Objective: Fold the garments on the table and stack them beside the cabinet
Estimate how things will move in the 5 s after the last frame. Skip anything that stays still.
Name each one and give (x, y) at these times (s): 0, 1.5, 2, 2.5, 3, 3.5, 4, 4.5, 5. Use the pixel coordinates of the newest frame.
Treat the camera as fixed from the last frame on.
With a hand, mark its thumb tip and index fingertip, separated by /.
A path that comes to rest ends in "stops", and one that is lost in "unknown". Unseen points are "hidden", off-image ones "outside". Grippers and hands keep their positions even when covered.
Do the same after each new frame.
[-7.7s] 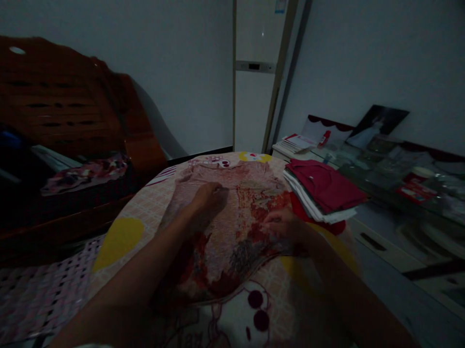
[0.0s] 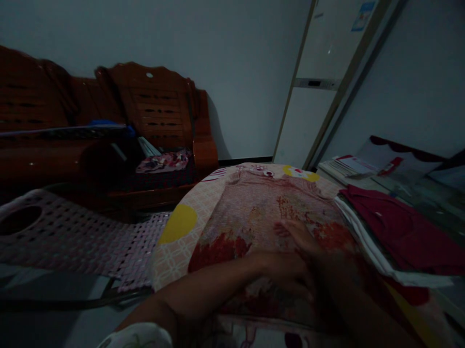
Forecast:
pink and red patterned shirt: (267, 230) (290, 238) (296, 239) (299, 240) (298, 240) (298, 242) (298, 242) (298, 245) (289, 244)
left hand: (311, 298)/(313, 304) (237, 206)/(235, 206) (240, 189)/(238, 182) (264, 188)/(273, 185) (270, 195)/(272, 181) (280, 206)/(279, 197) (288, 223)/(288, 210) (288, 222)/(289, 210) (311, 247)/(317, 241)
right hand: (281, 220)/(274, 226) (257, 262)/(253, 246) (259, 268)/(254, 233) (272, 294)/(255, 273) (274, 299)/(255, 265) (270, 298)/(255, 266) (333, 247)/(333, 251) (385, 279)/(381, 282) (320, 273)/(321, 281)

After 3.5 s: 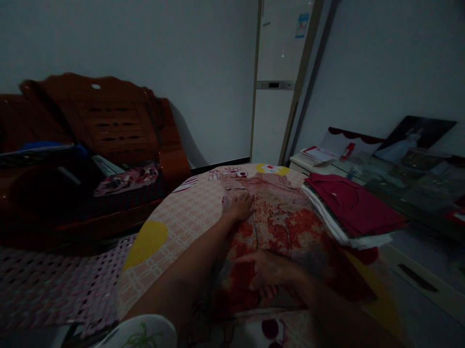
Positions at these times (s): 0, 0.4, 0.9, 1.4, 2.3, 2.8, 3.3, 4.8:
pink and red patterned shirt: (272, 234) (272, 234) (273, 239) (262, 240) (262, 230) (258, 229) (260, 232) (260, 234)
left hand: (254, 205)/(252, 196) (263, 220)/(262, 207) (262, 219)/(263, 207) (283, 237)/(288, 231) (292, 276)/(296, 281) (284, 280)/(286, 284) (293, 281)/(297, 279) unknown
right hand: (247, 296)/(233, 269) (302, 233)/(303, 236) (345, 250)/(344, 254) (291, 259)/(292, 267) (286, 179)/(284, 181) (264, 186)/(261, 184) (277, 190)/(281, 189) (302, 306)/(292, 289)

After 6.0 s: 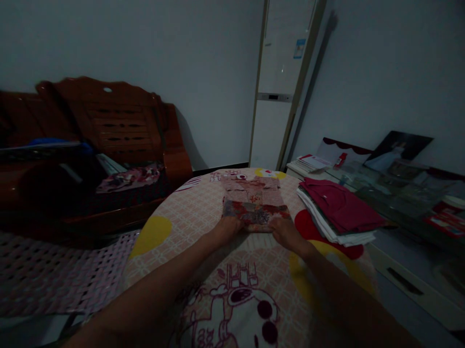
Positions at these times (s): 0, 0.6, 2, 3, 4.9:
pink and red patterned shirt: (254, 203) (256, 248) (249, 246) (251, 249) (257, 252)
left hand: (239, 229)/(244, 230) (236, 288)/(241, 291) (237, 194)/(237, 197) (233, 195)/(235, 192) (260, 202)/(261, 201)
right hand: (275, 231)/(270, 232) (287, 299)/(283, 302) (242, 226)/(246, 224) (242, 226)/(246, 225) (288, 201)/(286, 204)

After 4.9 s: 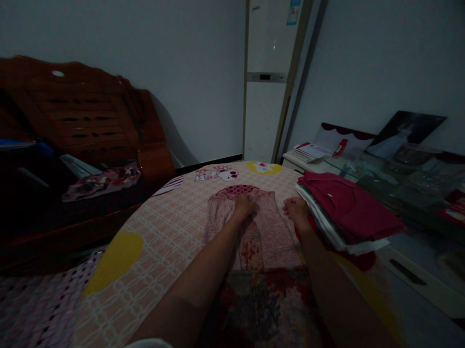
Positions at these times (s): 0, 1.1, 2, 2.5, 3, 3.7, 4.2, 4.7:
left hand: (253, 204)/(255, 202) (252, 202)/(255, 196) (234, 209)/(241, 209) (238, 202)/(242, 201) unknown
right hand: (286, 201)/(284, 205) (275, 192)/(277, 190) (237, 226)/(243, 229) (243, 226)/(246, 226) (241, 227)/(240, 217) (242, 226)/(239, 216) (276, 255)/(272, 253) (282, 283)/(283, 272)

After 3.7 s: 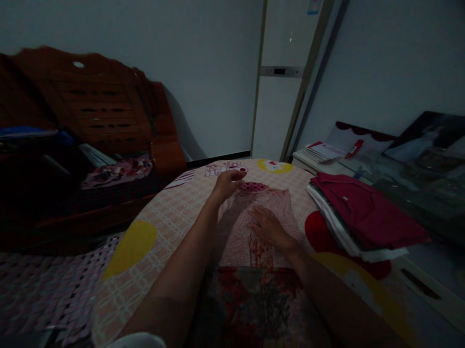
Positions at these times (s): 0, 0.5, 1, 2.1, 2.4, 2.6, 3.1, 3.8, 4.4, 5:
pink and red patterned shirt: (258, 261) (262, 267) (259, 264) (260, 235) (258, 232) (256, 234) (257, 235) (257, 230) (260, 239) (261, 242)
left hand: (243, 183)/(246, 179) (243, 262)/(245, 260) (240, 281)/(243, 272) (237, 199)/(237, 200) (237, 192)/(238, 191) (242, 195)/(245, 193) (239, 196)/(242, 191) (228, 194)/(229, 190) (222, 235)/(235, 216) (225, 245)/(220, 251)
right hand: (252, 223)/(249, 212) (287, 254)/(282, 252) (291, 282)/(292, 272) (279, 202)/(275, 201) (276, 192)/(272, 192) (271, 198)/(266, 195) (272, 200)/(268, 193) (285, 192)/(282, 190) (302, 238)/(287, 230) (310, 250)/(302, 254)

